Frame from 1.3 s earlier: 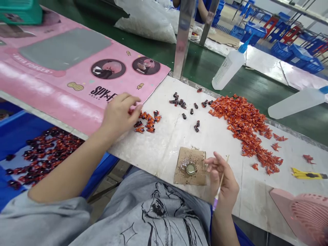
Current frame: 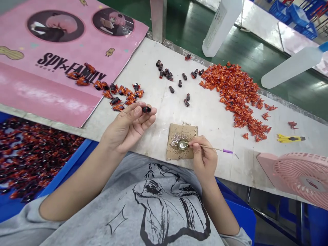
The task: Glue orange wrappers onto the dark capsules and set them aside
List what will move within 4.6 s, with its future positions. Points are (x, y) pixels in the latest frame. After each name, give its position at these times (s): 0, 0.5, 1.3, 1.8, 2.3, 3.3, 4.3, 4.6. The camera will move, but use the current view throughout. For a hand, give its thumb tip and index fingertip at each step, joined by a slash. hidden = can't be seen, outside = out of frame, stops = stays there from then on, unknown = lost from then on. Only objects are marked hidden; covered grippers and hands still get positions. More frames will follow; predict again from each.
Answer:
wooden glue stick with purple grip: (212, 148) (211, 141) (212, 143) (211, 148) (213, 150) (218, 152) (216, 143) (215, 141)
dark capsule: (146, 109) (161, 128) (172, 144) (171, 144) (168, 145) (173, 148) (177, 152) (177, 152)
left hand: (146, 103)/(147, 108) (166, 127)/(163, 119) (175, 146)/(174, 139) (173, 146)/(174, 138) (173, 146)/(172, 137) (175, 148)/(178, 142) (179, 150)/(182, 147) (178, 150)/(182, 147)
right hand: (194, 140)/(187, 148) (195, 138)/(188, 148) (198, 140)/(187, 145) (191, 145)/(179, 149) (191, 144)/(184, 150) (197, 147)/(184, 152) (200, 140)/(189, 147) (200, 139)/(189, 146)

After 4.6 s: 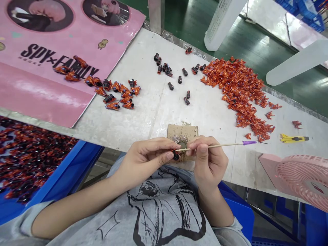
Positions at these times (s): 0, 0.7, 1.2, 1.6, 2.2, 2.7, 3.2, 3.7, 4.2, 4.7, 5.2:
wooden glue stick with purple grip: (218, 146) (290, 172) (236, 117) (241, 134) (202, 165) (209, 167) (202, 171) (198, 172) (198, 168) (190, 167) (190, 173)
dark capsule: (176, 156) (175, 153) (176, 156) (181, 160) (178, 159) (175, 154) (180, 154) (178, 161) (174, 156) (169, 156) (168, 159)
orange wrapper: hidden hidden hidden (228, 116) (186, 148) (188, 152) (185, 153) (181, 160) (179, 157) (175, 157) (174, 159)
left hand: (177, 154)/(182, 150) (178, 151)/(180, 149) (178, 155)/(179, 151) (185, 157)/(186, 153) (185, 159)/(185, 154) (182, 154)/(184, 148) (182, 154)/(192, 150) (177, 150)/(189, 166) (181, 154)/(177, 157) (176, 153)/(171, 158) (172, 160)/(174, 166)
right hand: (201, 143)/(189, 150) (279, 147)/(264, 134) (233, 107)/(230, 108) (229, 115)/(232, 121) (188, 151)/(185, 156) (186, 159)/(195, 149) (181, 162)/(186, 151) (181, 157)/(178, 164) (177, 159)/(174, 155) (161, 163)/(174, 149) (165, 166)/(178, 164)

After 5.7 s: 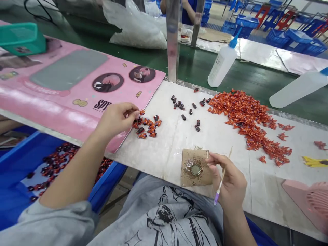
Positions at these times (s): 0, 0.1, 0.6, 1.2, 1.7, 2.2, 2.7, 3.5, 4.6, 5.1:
wooden glue stick with purple grip: (223, 177) (230, 178) (241, 191) (230, 177) (224, 176) (222, 176) (227, 178) (231, 181) (224, 185) (231, 195)
dark capsule: hidden hidden (175, 106) (177, 147) (174, 164) (180, 170) (187, 177) (184, 175) (186, 175) (189, 179)
left hand: (141, 116)/(142, 118) (141, 109)/(140, 113) (174, 110)/(175, 108) (177, 145)/(180, 146) (179, 164)/(178, 157) (186, 172)/(182, 163) (191, 176)/(189, 169) (190, 174)/(188, 168) (192, 174)/(190, 168) (195, 180)/(194, 173)
right hand: (209, 164)/(208, 155) (216, 164)/(215, 157) (240, 182)/(218, 164) (213, 170)/(204, 170) (211, 169)/(199, 171) (208, 169)/(199, 178) (216, 171)/(201, 177) (211, 172)/(200, 176) (208, 176)/(199, 179) (213, 186)/(199, 186)

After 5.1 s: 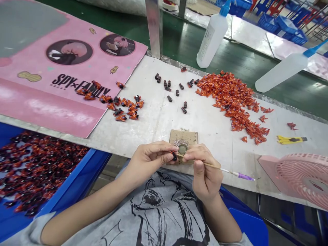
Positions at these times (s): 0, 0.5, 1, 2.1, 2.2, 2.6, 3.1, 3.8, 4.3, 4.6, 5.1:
wooden glue stick with purple grip: (215, 167) (221, 161) (246, 151) (216, 138) (215, 137) (230, 154) (214, 157) (194, 161) (197, 157) (207, 164) (213, 176)
dark capsule: (174, 156) (171, 156) (168, 146) (177, 109) (180, 110) (181, 133) hidden hidden hidden hidden hidden
orange wrapper: hidden hidden hidden (192, 110) (194, 114) (191, 132) hidden hidden hidden hidden hidden
left hand: (180, 157)/(180, 150) (177, 158)/(177, 151) (168, 146)/(169, 143) (204, 111)/(199, 112) (204, 113)/(198, 113) (205, 133)/(216, 129) (202, 135)/(208, 135) (179, 147)/(180, 133) (183, 140)/(175, 147) (181, 150)/(180, 157) (181, 160)/(183, 176)
right hand: (198, 160)/(183, 161) (216, 160)/(196, 162) (243, 133)/(239, 135) (203, 122)/(201, 119) (200, 126)/(199, 121) (217, 142)/(219, 133) (195, 147)/(201, 139) (179, 142)/(174, 132) (175, 152)/(182, 123) (182, 155)/(188, 147) (188, 171)/(190, 165)

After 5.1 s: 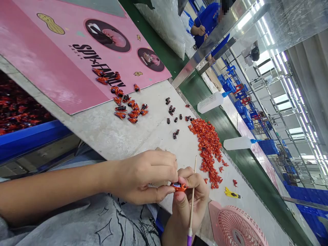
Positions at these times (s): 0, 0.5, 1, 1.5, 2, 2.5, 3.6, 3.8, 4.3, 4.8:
wooden glue stick with purple grip: (193, 202) (192, 201) (187, 194) (189, 187) (192, 202) (195, 212) (184, 179) (193, 185) (190, 187) (184, 188)
dark capsule: (177, 185) (175, 186) (176, 173) hidden hidden hidden (131, 92) stops
orange wrapper: (181, 189) (179, 190) (176, 168) hidden hidden hidden (133, 93) stops
dark capsule: hidden hidden hidden hidden (169, 100) (167, 101) (160, 159) (163, 164) (166, 170) (163, 168)
left hand: (174, 183)/(173, 196) (173, 186)/(176, 199) (178, 166)/(175, 175) (138, 108)/(139, 110) (135, 84)/(131, 88) (167, 100)/(168, 103) (163, 161)/(159, 157) (166, 166)/(163, 162) (170, 172)/(169, 169) (168, 168)/(164, 162)
right hand: (179, 194)/(176, 190) (177, 195)/(176, 194) (168, 182)/(179, 168) (180, 172)/(182, 171) (194, 183)/(183, 178) (204, 201)/(182, 181) (173, 167)/(164, 171) (181, 172)/(170, 173) (175, 173)/(166, 175) (171, 174)/(162, 177)

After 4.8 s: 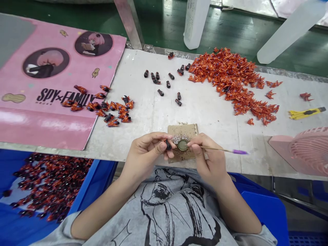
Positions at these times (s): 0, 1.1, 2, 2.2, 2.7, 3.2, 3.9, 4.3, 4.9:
wooden glue stick with purple grip: (217, 149) (222, 146) (216, 144) (214, 141) (234, 139) (252, 123) (260, 122) (255, 141) (249, 159)
dark capsule: (168, 146) (174, 148) (174, 148) (173, 149) (169, 147) (154, 142) (190, 141) (218, 151) (209, 147)
orange wrapper: hidden hidden hidden hidden hidden (240, 109) (238, 106) (228, 129) (217, 142)
left hand: (173, 143)/(173, 138) (179, 145)/(177, 138) (178, 146)/(176, 140) (179, 147)/(177, 140) (175, 143)/(174, 138) (159, 140)/(159, 135) (197, 139)/(196, 136) (219, 151)/(234, 155) (222, 146)/(215, 141)
right hand: (192, 144)/(186, 151) (195, 143)/(183, 148) (193, 139)/(181, 147) (192, 138)/(180, 146) (215, 129)/(200, 127) (238, 112)/(237, 111) (238, 112)/(238, 108) (226, 133)/(228, 131) (221, 142)/(218, 143)

